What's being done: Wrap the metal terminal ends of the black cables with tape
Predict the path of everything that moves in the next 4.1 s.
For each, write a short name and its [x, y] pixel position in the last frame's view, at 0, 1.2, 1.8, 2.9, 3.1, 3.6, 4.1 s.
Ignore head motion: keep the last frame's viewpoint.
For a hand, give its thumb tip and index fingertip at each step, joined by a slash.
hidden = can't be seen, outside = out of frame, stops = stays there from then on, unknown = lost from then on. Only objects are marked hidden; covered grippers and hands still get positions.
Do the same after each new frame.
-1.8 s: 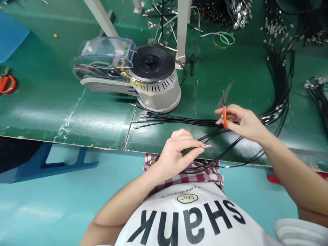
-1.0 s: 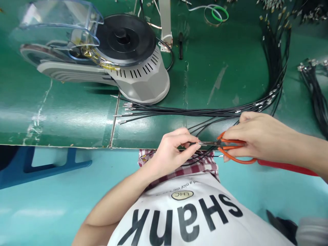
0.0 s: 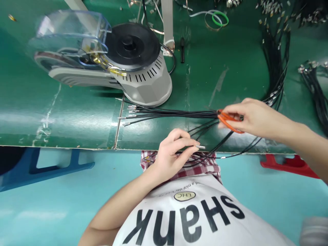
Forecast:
orange-handled scissors: [229, 120] [207, 98] stops
black cable with metal terminal: [199, 147] [149, 133] [149, 132] [167, 135] [155, 137] [152, 139] [148, 135]
small piece of yellow tape: hidden [79, 80] [87, 28] [170, 131] [173, 130] [165, 137] [173, 131]
left hand: [195, 149]/[200, 145] [149, 132]/[161, 135] [151, 132]/[162, 135] [175, 135]/[174, 138] [171, 133]/[169, 137] [170, 133]/[167, 137] [161, 133]/[156, 134]
right hand: [219, 125]/[223, 124] [79, 73]/[78, 81] [98, 31]/[99, 38] [165, 134]/[186, 143] [172, 118]/[175, 137] [164, 141]/[168, 134] [172, 132]/[174, 130]

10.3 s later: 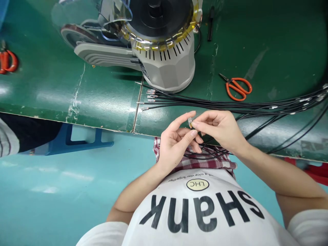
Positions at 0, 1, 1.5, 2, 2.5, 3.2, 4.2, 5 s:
left hand: [197, 132]/[195, 113] [197, 132]/[191, 133] [198, 133]/[192, 135] [198, 133]/[191, 135] [199, 133]/[192, 135] [199, 133]/[193, 134] [197, 133]/[192, 135] [196, 133]/[200, 137]

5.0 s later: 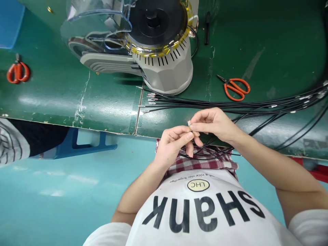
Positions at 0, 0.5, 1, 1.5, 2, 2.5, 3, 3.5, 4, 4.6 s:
black cable with metal terminal: [191, 128] [191, 129] [192, 129] [189, 130] [167, 139] [167, 143] [172, 157] hidden hidden hidden
black cable with metal terminal: hidden hidden hidden hidden [178, 107] [179, 106] [177, 106] [178, 127] [187, 129] [187, 127]
small piece of yellow tape: [191, 127] [191, 127] [192, 128] [189, 130] [167, 138] hidden hidden hidden hidden hidden
left hand: [194, 133]/[199, 137] [196, 133]/[189, 136] [195, 132]/[196, 137] [191, 134]/[192, 134] [174, 138]/[171, 132] [176, 136]/[177, 136] [172, 132]/[170, 146] [186, 135]/[189, 137] [190, 134]/[200, 142] [191, 133]/[200, 138]
right hand: [192, 129]/[192, 130] [191, 130]/[192, 128] [192, 128]/[193, 128] [190, 126]/[188, 128] [188, 106]/[188, 105] [188, 107]/[189, 109] [191, 110]/[189, 107] [203, 138]/[198, 138] [190, 127]/[189, 130] [194, 119]/[193, 122]

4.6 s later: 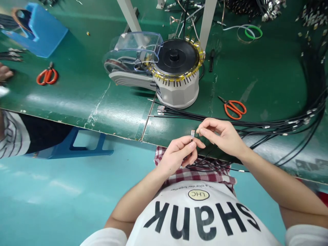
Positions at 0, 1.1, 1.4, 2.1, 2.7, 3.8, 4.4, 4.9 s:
black cable with metal terminal: [193, 137] [185, 136] [185, 136] [177, 130] [176, 136] [189, 136] stops
small piece of yellow tape: hidden [188, 34] [188, 16] [191, 132] [190, 137] stops
left hand: [196, 143]/[204, 147] [188, 140]/[192, 145] [189, 140]/[191, 146] [194, 139]/[187, 133] [191, 137]/[189, 139] [193, 142]/[190, 127] [195, 143]/[193, 129] [195, 143]/[193, 130]
right hand: [200, 131]/[198, 134] [185, 31]/[189, 37] [197, 3]/[194, 14] [200, 137]/[191, 132] [197, 144]/[194, 130] [193, 137]/[195, 139] stops

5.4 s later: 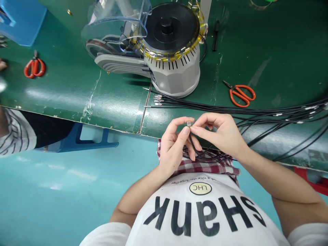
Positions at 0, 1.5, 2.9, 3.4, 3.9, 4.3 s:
left hand: [189, 128]/[192, 122] [194, 137]/[192, 121] stops

